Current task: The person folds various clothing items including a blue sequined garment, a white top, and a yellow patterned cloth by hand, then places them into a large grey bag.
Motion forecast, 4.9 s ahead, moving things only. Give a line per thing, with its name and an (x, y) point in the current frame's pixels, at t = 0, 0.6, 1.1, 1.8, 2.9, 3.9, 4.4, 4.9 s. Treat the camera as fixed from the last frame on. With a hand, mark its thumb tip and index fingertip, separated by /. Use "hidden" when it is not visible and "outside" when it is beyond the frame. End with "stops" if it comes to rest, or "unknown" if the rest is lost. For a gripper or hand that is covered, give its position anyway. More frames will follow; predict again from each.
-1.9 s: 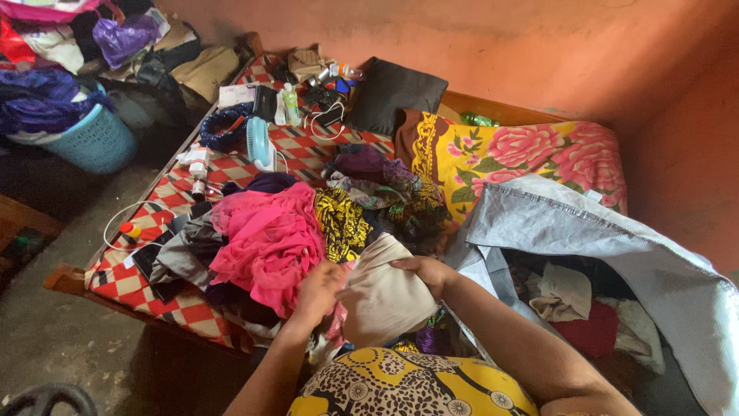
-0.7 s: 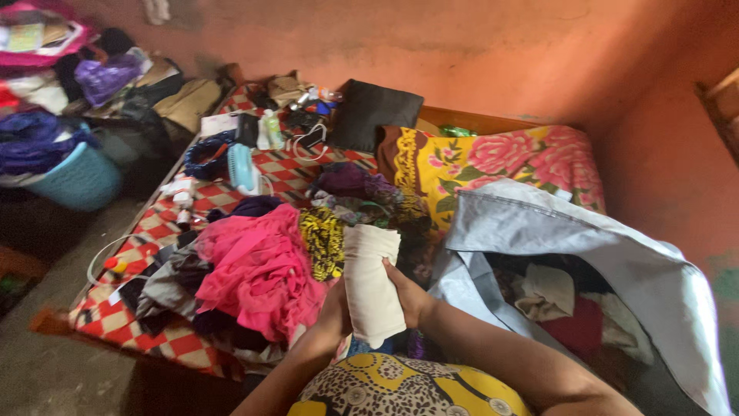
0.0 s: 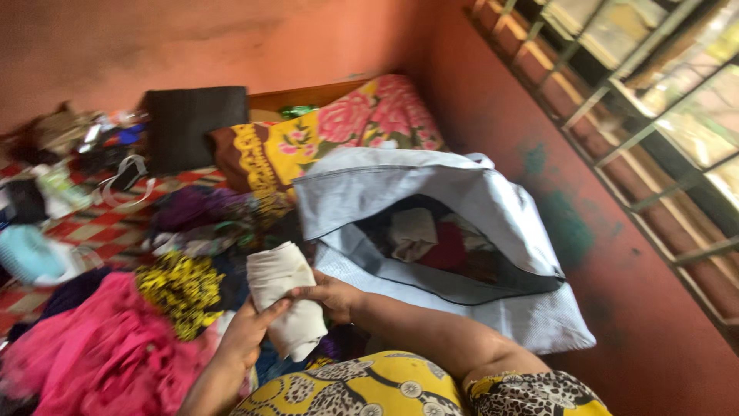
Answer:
cream white garment: (285, 298) (403, 278) (430, 282) (419, 245) (445, 211) stops
yellow and black patterned garment: (182, 291) (182, 291) (182, 291) (182, 291) (182, 291) (182, 291) (163, 287) (175, 314)
large grey bag: (439, 248) (439, 248) (430, 232) (426, 240) (440, 232) stops
left hand: (284, 302)/(279, 282) (394, 278)/(394, 272) (451, 207)/(454, 196) (474, 183)/(470, 153) (278, 365)/(258, 352) (169, 386)/(176, 383) (195, 321)/(199, 312) (173, 352)/(204, 353)
right hand: (294, 287)/(287, 271) (425, 269)/(403, 277) (453, 275)/(439, 279) (445, 229)/(429, 229) (428, 287)/(425, 284) (222, 304)/(224, 307) (226, 323)/(230, 327) (238, 361)/(238, 316)

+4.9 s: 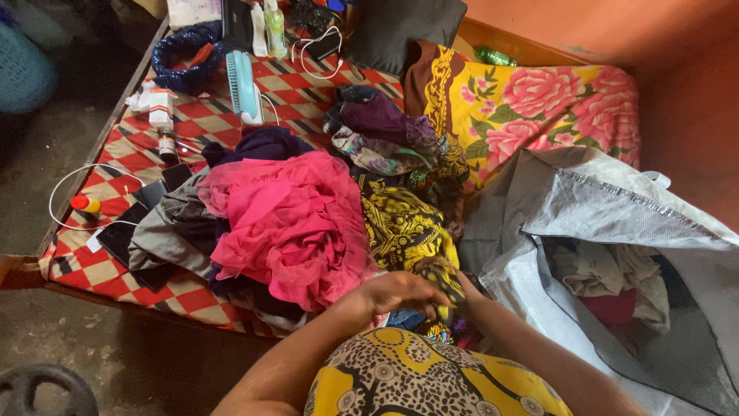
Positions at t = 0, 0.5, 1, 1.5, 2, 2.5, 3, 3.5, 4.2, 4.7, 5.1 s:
yellow and black patterned garment: (410, 240) (397, 252) (420, 267) (480, 207) (415, 233) (414, 230) (453, 226) (495, 262) (467, 225) (440, 243) (440, 274)
left hand: (430, 288)/(444, 301) (374, 250)/(387, 253) (416, 265)/(423, 272) (350, 262)/(347, 257) (370, 217)/(365, 194) (295, 197)/(280, 157) (428, 144)/(422, 100) (401, 265)/(422, 259) (365, 220)/(382, 161) (336, 213)/(328, 188) (326, 237)/(319, 220)
right hand: (452, 318)/(453, 271) (428, 320)/(402, 304) (466, 261)/(452, 265) (575, 233)/(519, 205) (477, 249)/(472, 253) (592, 243)/(570, 225) (478, 266)/(462, 238) (577, 236)/(537, 214) (686, 260)/(614, 213) (640, 197)/(617, 213) (599, 225)/(603, 206)

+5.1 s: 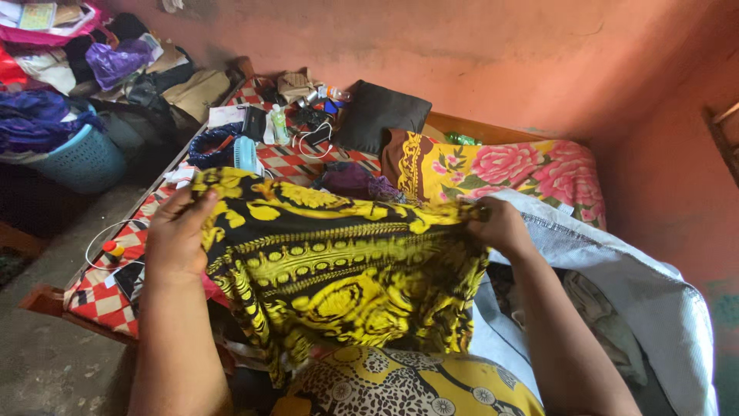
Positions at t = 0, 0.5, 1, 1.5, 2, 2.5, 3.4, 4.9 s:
yellow and black patterned garment: (344, 268) (328, 228) (335, 254) (343, 249) (330, 209) (328, 279) (318, 141) (268, 254)
left hand: (212, 198)/(208, 187) (121, 210)/(171, 161) (204, 229)/(189, 188) (202, 210)/(202, 196) (143, 147)/(127, 134) (183, 305)/(194, 266) (122, 145)/(112, 136) (224, 330)/(227, 321)
right hand: (472, 224)/(476, 209) (536, 207)/(481, 198) (482, 233)/(483, 210) (491, 216)/(481, 200) (515, 155)/(513, 151) (499, 275)/(475, 245) (508, 160)/(516, 157) (279, 255)/(269, 244)

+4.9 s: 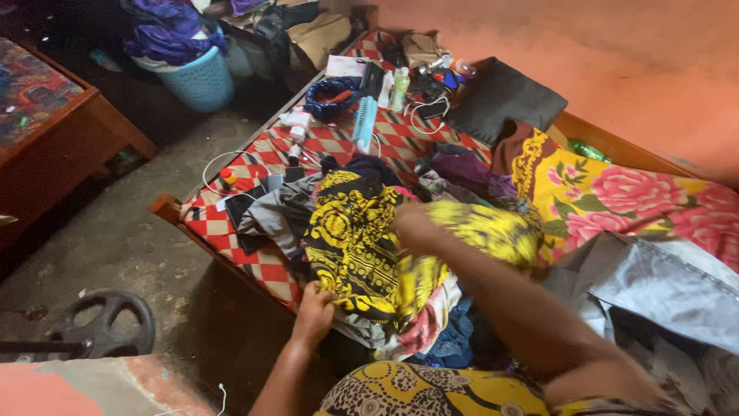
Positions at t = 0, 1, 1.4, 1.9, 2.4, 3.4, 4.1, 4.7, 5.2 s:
yellow and black patterned garment: (387, 243) (367, 223) (371, 222) (385, 237) (409, 262) (431, 276) (455, 232) (463, 247) (454, 323)
left hand: (329, 304)/(333, 296) (342, 263)/(340, 249) (345, 237)/(325, 218) (339, 243)/(299, 224) (382, 299)/(369, 272) (384, 328)/(399, 305) (415, 168)/(413, 147) (382, 286)/(393, 268) (374, 379)/(388, 364)
right hand: (400, 248)/(393, 233) (371, 323)/(365, 293) (418, 304)/(409, 297) (441, 309)/(440, 298) (485, 319)/(483, 314) (517, 340)/(527, 333) (550, 228)/(565, 192) (518, 335)/(514, 316) outside/(501, 401)

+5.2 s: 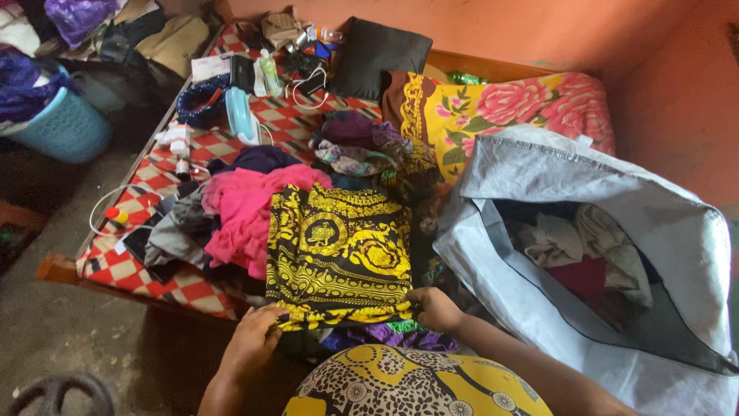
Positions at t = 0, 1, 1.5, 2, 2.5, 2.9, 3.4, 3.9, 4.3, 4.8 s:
yellow and black patterned garment: (339, 254) (332, 240) (332, 228) (333, 237) (331, 240) (326, 232) (312, 216) (305, 233) (296, 219) (304, 221)
left hand: (278, 330)/(286, 312) (288, 255)/(286, 239) (334, 218)/(330, 195) (306, 244)/(299, 218) (341, 280)/(351, 252) (348, 278)/(353, 248) (356, 229)/(341, 207) (293, 268)/(287, 263) (335, 231)/(340, 212) (311, 243)/(296, 217)
right hand: (417, 315)/(401, 303) (411, 281)/(403, 264) (368, 248)/(386, 222) (383, 281)/(389, 255) (390, 272)/(414, 283) (391, 256)/(394, 254) (341, 238)/(340, 222) (335, 276)/(327, 258) (338, 281)/(333, 260) (335, 265)/(335, 249)

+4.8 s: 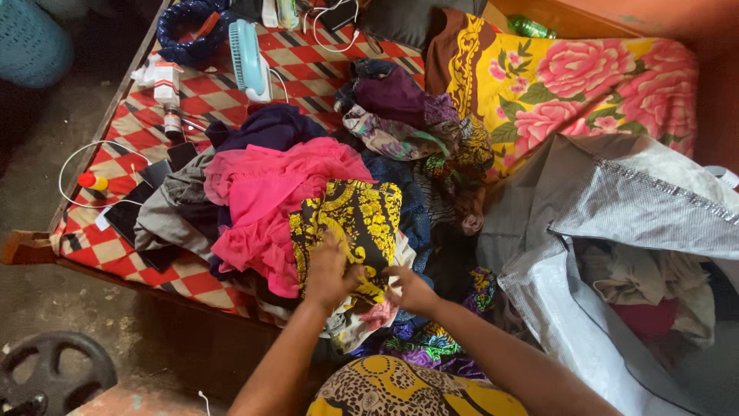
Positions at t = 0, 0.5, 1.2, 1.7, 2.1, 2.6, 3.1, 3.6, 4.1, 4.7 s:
yellow and black patterned garment: (349, 233) (347, 241) (347, 241) (340, 248) (333, 244) (374, 255) (434, 235) (459, 264) (431, 244) (438, 234)
left hand: (362, 270)/(346, 236) (349, 285)/(369, 253) (353, 311)/(365, 275) (381, 308)/(379, 269) (343, 278)/(331, 253) (338, 276)/(350, 252) (363, 280)/(369, 225) (491, 224)/(486, 172) (395, 244)/(408, 240) (449, 239)/(442, 225)
right hand: (385, 295)/(384, 271) (393, 267)/(388, 261) (409, 293)/(405, 286) (418, 312)/(409, 306) (412, 314)/(403, 306) (407, 268)/(365, 277) (464, 283)/(456, 226) (481, 291)/(474, 241) (491, 275)/(478, 232) (608, 301)/(589, 298)

